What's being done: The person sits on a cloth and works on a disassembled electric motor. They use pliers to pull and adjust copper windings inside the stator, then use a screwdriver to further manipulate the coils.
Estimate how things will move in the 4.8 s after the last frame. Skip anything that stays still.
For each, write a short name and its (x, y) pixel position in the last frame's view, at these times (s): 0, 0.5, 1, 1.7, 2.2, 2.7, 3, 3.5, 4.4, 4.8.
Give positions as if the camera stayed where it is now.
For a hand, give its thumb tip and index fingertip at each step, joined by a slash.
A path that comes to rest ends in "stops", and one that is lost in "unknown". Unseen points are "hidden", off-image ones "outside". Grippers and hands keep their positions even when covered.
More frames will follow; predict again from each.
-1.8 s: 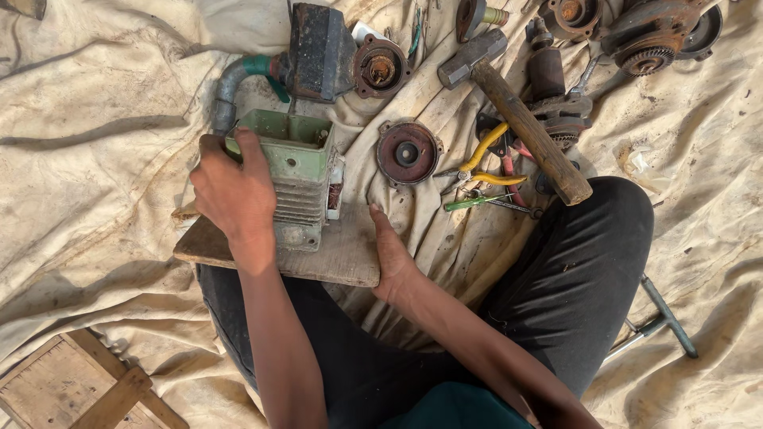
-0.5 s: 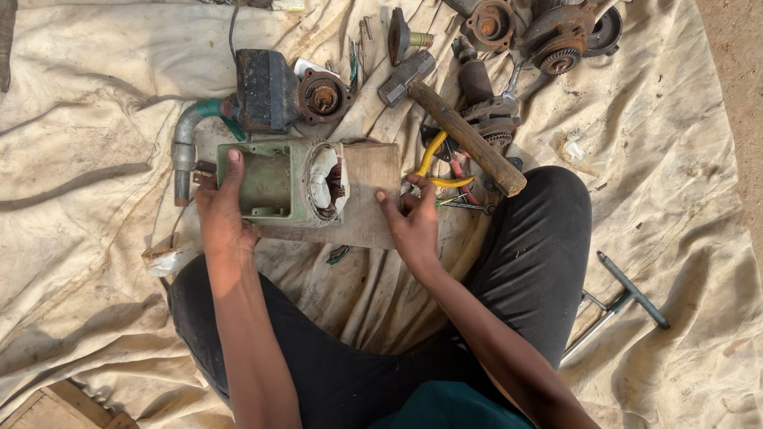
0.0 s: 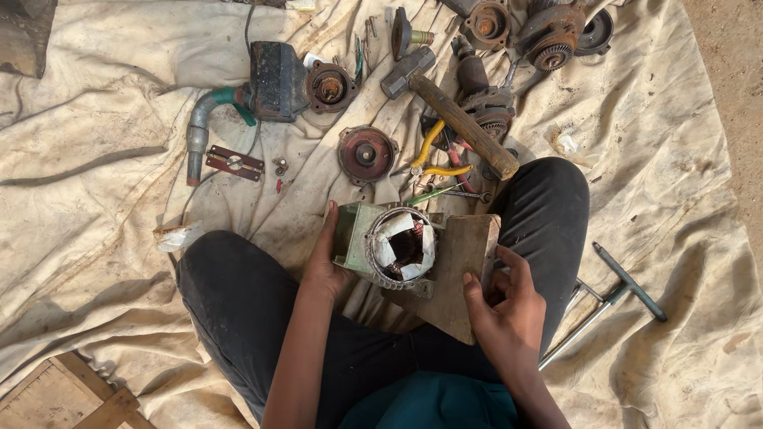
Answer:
green motor stator housing on wooden base: (405, 248) (408, 254) (390, 250) (400, 247) (394, 245) (399, 244) stops
yellow-handled long-nose pliers: (424, 163) (424, 163) (434, 156) (446, 147) (418, 302) (405, 282) (400, 285) (403, 286) (408, 282) (410, 281)
white insulation paper piece: (393, 226) (393, 230) (372, 228) (383, 225) (382, 222) (384, 221) (386, 221) stops
white insulation paper piece: (426, 256) (424, 261) (404, 257) (417, 251) (419, 248) (420, 244) stops
left hand: (330, 203)/(357, 208) (354, 187)/(369, 202) (362, 183)/(355, 202) (358, 192)/(359, 202) (355, 197)/(355, 205) (362, 196)/(346, 207) (363, 196)/(351, 208) (365, 196)/(354, 209) (366, 197)/(353, 211) (359, 193)/(366, 202)
right hand: (467, 274)/(498, 244) (493, 275)/(490, 233) (419, 162)/(380, 144) (466, 157)/(463, 144) (431, 339)/(403, 338) (395, 328)/(382, 311) (397, 326)/(382, 311) (396, 322)/(386, 315) (400, 320)/(392, 315) (403, 316)/(395, 309)

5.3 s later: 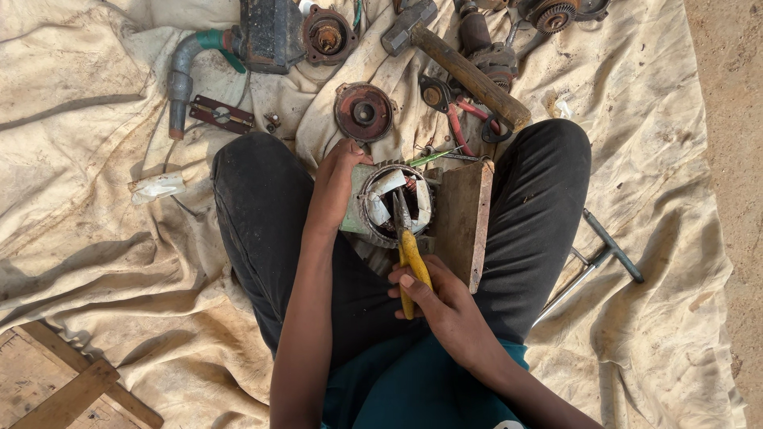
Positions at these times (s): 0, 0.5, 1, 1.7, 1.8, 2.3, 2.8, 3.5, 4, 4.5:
yellow-handled long-nose pliers: (408, 244) (408, 238) (414, 231) (406, 250) (409, 245) (412, 243) (418, 238) (388, 264) (491, 162) (401, 91)
right hand: (406, 273)/(393, 276) (405, 265)/(392, 266) (421, 242)/(401, 257) (414, 275)/(393, 264) (415, 267)/(396, 255) (416, 264)/(399, 253) (421, 258)/(401, 249) (379, 294)/(378, 301) (492, 206)/(481, 187) (407, 186)/(410, 154)

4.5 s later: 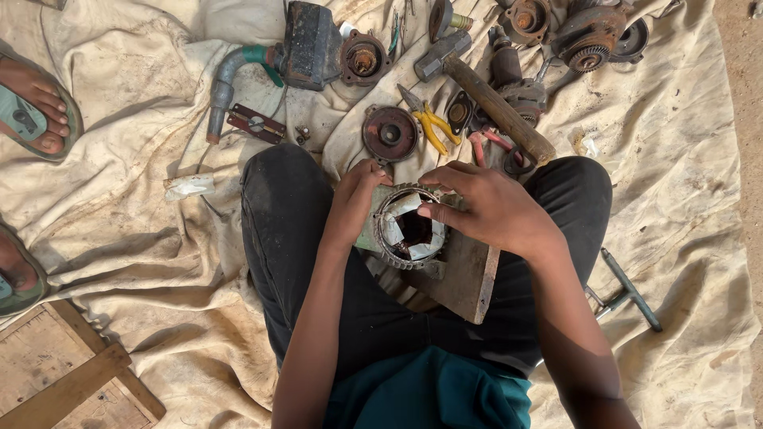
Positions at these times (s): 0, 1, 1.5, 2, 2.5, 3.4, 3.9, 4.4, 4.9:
white insulation paper piece: (403, 204) (385, 199) (324, 196) (337, 121) stops
white insulation paper piece: (433, 241) (424, 245) (419, 246) (419, 246) (411, 245) (316, 143) (339, 137) stops
left hand: (378, 170)/(380, 181) (379, 183)/(370, 193) (302, 178)/(313, 199) (353, 189)/(334, 156) (415, 264)/(405, 250) (337, 204)/(309, 167) (411, 213)/(413, 204) (380, 179)/(389, 180) (371, 183)/(385, 193)
right hand: (426, 213)/(432, 182) (429, 199)/(434, 176) (427, 201)/(434, 178) (433, 194)/(434, 179) (435, 194)/(435, 181) (442, 184)/(440, 171) (465, 190)/(454, 170) (482, 182)/(481, 174) (471, 138)/(492, 113)

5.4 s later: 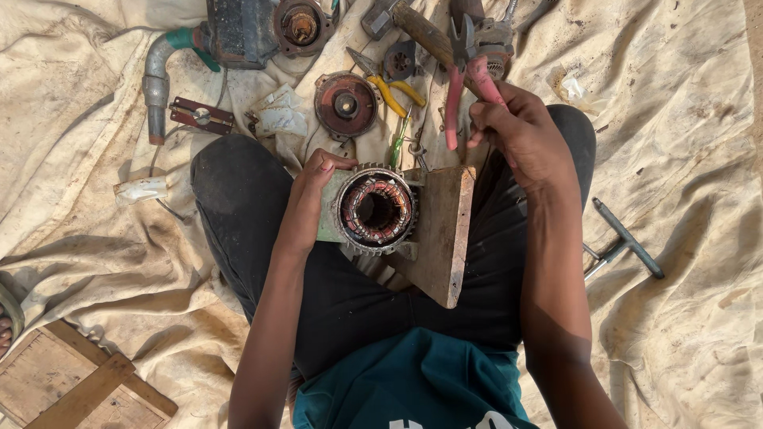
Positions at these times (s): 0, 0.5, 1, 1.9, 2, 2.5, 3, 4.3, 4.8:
green motor stator housing on wooden base: (385, 214) (407, 217) (403, 219) (411, 219) (411, 219) (431, 216) (430, 222) (422, 224) (416, 223)
red-handled cutting pliers: (467, 72) (583, 237) (455, 171) (438, 179) (440, 178) (484, 152) (497, 166) (463, 180) (448, 173)
left hand: (327, 162)/(350, 169) (356, 180)/(360, 178) (355, 183)/(358, 177) (363, 184)/(364, 179) (361, 184)/(364, 178) (397, 191)/(402, 179) (426, 198)/(419, 193) (402, 201)/(398, 183) (398, 199)/(391, 177)
right hand: (467, 100)/(465, 105) (570, 286)/(562, 303) (457, 182)/(462, 159) (490, 162)/(507, 149) (491, 155)/(510, 143) (512, 139)/(550, 130) (520, 174)/(529, 162) (480, 188)/(500, 167) (487, 167)/(512, 153)

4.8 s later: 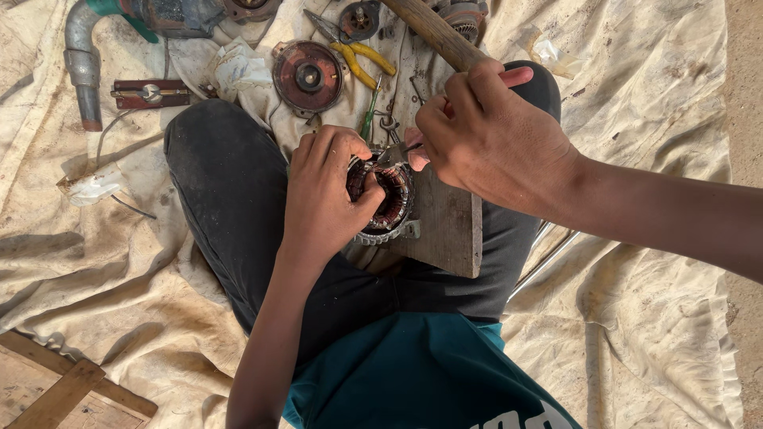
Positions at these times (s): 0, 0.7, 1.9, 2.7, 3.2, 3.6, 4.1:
red-handled cutting pliers: (420, 148) (476, 87) (437, 76) (495, 286) (409, 301) (419, 178) (418, 181)
left hand: (369, 178)/(360, 156) (387, 177)/(382, 164) (381, 188)/(382, 169) (373, 178)/(381, 166) (411, 302)/(376, 307) (352, 202)/(344, 188) (351, 200)/(355, 185)
right hand: (460, 140)/(485, 123) (516, 95)/(511, 85) (454, 103)/(446, 75) (523, 368)/(465, 324) (550, 418)/(480, 300) (540, 148)/(474, 160) (530, 171)/(482, 122)

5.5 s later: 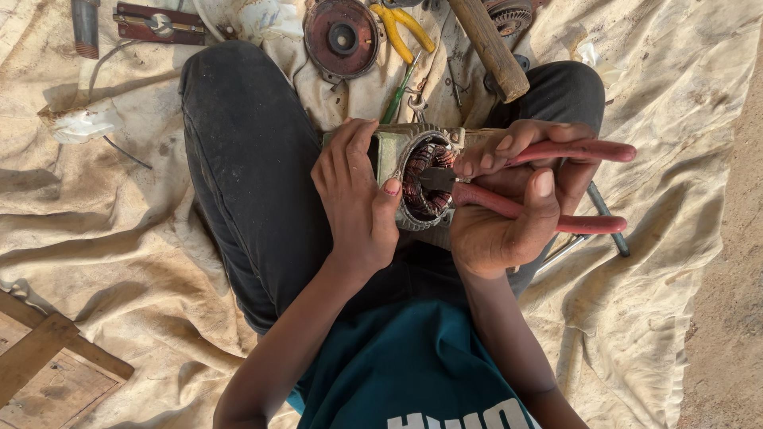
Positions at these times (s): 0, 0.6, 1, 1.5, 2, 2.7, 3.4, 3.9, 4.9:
red-handled cutting pliers: (480, 182) (499, 174) (498, 173) (499, 174) (496, 167) (496, 165) (488, 168) (509, 178) (494, 184)
left hand: (388, 175)/(372, 118) (407, 172)/(384, 123) (403, 182)/(406, 168) (417, 193)/(410, 170) (411, 187)/(414, 146) (403, 175)/(412, 134) (403, 172)/(412, 135) (401, 172)/(415, 159) (394, 168)/(406, 157)
right hand: (546, 177)/(555, 132) (584, 160)/(565, 138) (595, 157)/(572, 134) (589, 162)/(565, 132) (621, 176)/(567, 149) (628, 169)/(579, 118) (593, 175)/(604, 131) (660, 200)/(570, 149) (610, 202)/(564, 146)

